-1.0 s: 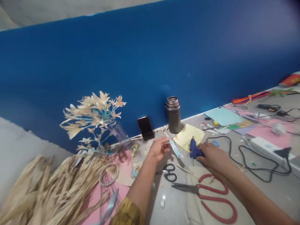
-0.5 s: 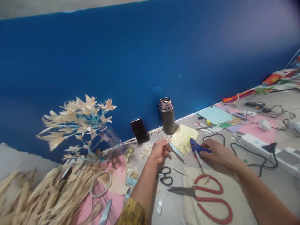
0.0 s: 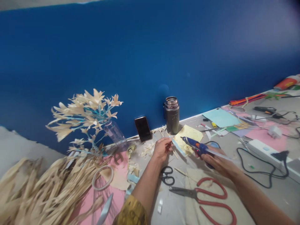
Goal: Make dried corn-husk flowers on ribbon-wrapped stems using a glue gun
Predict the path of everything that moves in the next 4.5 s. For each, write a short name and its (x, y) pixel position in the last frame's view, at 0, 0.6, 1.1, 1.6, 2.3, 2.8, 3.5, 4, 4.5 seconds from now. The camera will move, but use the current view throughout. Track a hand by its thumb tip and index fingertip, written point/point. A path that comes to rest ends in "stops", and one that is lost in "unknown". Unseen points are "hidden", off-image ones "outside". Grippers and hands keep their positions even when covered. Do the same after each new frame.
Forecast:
blue hot glue gun: (198, 147) (196, 150) (196, 149) (197, 148) (197, 149) (199, 149) (198, 149) (195, 147) (191, 145)
corn-husk flower with blue ribbon-wrapped stem: (172, 141) (175, 142) (174, 143) (175, 142) (174, 142) (173, 141) (174, 141) (170, 138) (170, 136)
left hand: (172, 140)/(171, 140) (175, 140)/(172, 139) (175, 140)/(171, 139) (175, 140)/(171, 140) (174, 140)/(172, 139) (172, 139)/(170, 140) (173, 140)/(171, 141) (168, 135)/(167, 136) (169, 134)/(167, 134)
right hand: (200, 154)/(196, 155) (197, 157)/(195, 159) (199, 155)/(196, 161) (199, 154)/(199, 163) (200, 155)/(201, 165) stops

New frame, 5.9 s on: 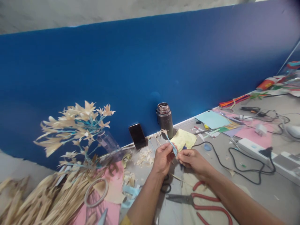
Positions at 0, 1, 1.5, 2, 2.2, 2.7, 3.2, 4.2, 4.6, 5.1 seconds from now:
corn-husk flower with blue ribbon-wrapped stem: (172, 146) (174, 147) (170, 146) (173, 143) (174, 142) (175, 144) (176, 145) (173, 149) (173, 153) (172, 153)
left hand: (174, 146)/(174, 146) (177, 147)/(176, 145) (172, 145)/(170, 144) (177, 146)/(174, 143) (178, 146)/(173, 143) (180, 148)/(175, 146) (182, 150)/(177, 149) (178, 153)/(173, 150) (178, 156)/(173, 155) (177, 156)/(172, 156)
right hand: (176, 155)/(181, 162) (177, 156)/(182, 162) (177, 159)/(178, 160) (177, 157)/(181, 164) (179, 156)/(182, 163) (179, 158)/(184, 164) (183, 150)/(182, 155) (178, 156)/(181, 160) (176, 158)/(180, 165) (179, 160)/(181, 167)

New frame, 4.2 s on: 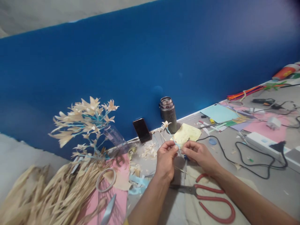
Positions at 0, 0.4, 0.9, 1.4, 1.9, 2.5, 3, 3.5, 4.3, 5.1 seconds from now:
blue hot glue gun: (187, 154) (187, 154) (187, 154) (191, 154) (191, 153) (207, 135) (195, 146) (198, 145) (195, 147) (196, 147)
corn-husk flower with blue ribbon-wrapped stem: (175, 142) (176, 146) (175, 146) (159, 140) (168, 141) (169, 141) stops
left hand: (180, 146)/(176, 143) (180, 149)/(175, 147) (179, 149)/(175, 149) (164, 142)/(160, 143) (172, 141)/(169, 141) (173, 141)/(170, 142) (175, 141)/(172, 143) (174, 142)/(171, 142) (174, 143)/(171, 144) (175, 144)/(172, 144)
right hand: (181, 149)/(184, 153) (179, 151)/(183, 157) (182, 153)/(184, 159) (200, 161)/(198, 155) (195, 160)/(195, 152) (209, 139)/(202, 140) (194, 150)/(192, 157) (196, 148)/(194, 157) (194, 151)/(194, 160) (195, 151)/(194, 159)

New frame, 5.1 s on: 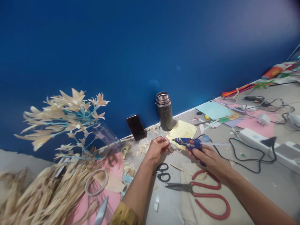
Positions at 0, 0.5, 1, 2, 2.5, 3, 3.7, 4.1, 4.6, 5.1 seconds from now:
blue hot glue gun: (193, 144) (193, 145) (192, 145) (193, 145) (190, 149) (188, 153) stops
corn-husk flower with blue ribbon-wrapped stem: (166, 140) (166, 140) (165, 140) (165, 141) (165, 140) (163, 137) (165, 133) (170, 132) (175, 134) (187, 141)
left hand: (171, 142)/(168, 142) (170, 142)/(167, 143) (170, 142)/(166, 143) (169, 141)/(166, 142) (169, 141)/(165, 141) (167, 137)/(163, 140) (170, 137)/(166, 135) (177, 141)/(173, 135) (176, 142)/(175, 144) (188, 149)/(185, 152)

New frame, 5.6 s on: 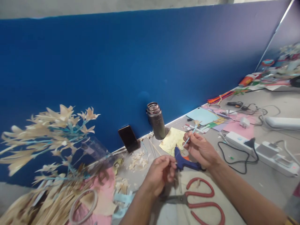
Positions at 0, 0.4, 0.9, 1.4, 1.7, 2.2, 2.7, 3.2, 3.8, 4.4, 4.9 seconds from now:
corn-husk flower with blue ribbon-wrapped stem: (189, 138) (180, 148) (175, 154) (173, 159) (175, 166) (179, 171) (103, 188) (94, 215) (139, 216) (135, 195) (142, 189)
small pale ribbon scrap: outside outside outside outside outside outside outside outside outside (144, 201) (147, 197)
left hand: (172, 159)/(173, 163) (162, 162)/(161, 172) (164, 166)/(165, 170) (171, 172)/(171, 178) (178, 181)/(174, 185) (180, 187)/(181, 190) (112, 202)/(111, 208) outside outside (137, 208)/(141, 215) (143, 203)/(146, 213)
right hand: (189, 136)/(189, 137) (180, 145)/(180, 147) (172, 156)/(172, 159) (171, 158)/(172, 164) (174, 163)/(174, 168) (180, 167)/(181, 172) (172, 158)/(176, 163) (160, 202)/(165, 206) (156, 220)/(157, 222) (149, 198)/(150, 201) (148, 191)/(148, 186)

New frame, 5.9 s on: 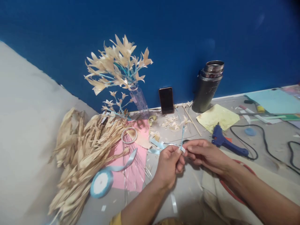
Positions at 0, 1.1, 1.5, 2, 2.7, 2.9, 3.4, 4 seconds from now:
corn-husk flower with blue ribbon-wrapped stem: (182, 141) (190, 136) (191, 134) (191, 134) (187, 137) (184, 140) (184, 137) (177, 138)
small pale ribbon scrap: (182, 149) (185, 146) (186, 144) (186, 143) (186, 149) (182, 151) (183, 146) (183, 147)
left hand: (184, 147)/(182, 154) (183, 150)/(182, 158) (177, 148)/(179, 160) (178, 150)/(180, 163) (190, 157)/(187, 162) (188, 154)/(184, 160) (188, 155)/(185, 161) (182, 151)/(181, 158)
right hand: (186, 149)/(182, 151) (186, 145)/(192, 150) (187, 142)/(192, 149) (187, 142)/(193, 149) (185, 146)/(190, 152) (183, 149)/(188, 155) (184, 146)/(187, 150) (185, 147)/(189, 154)

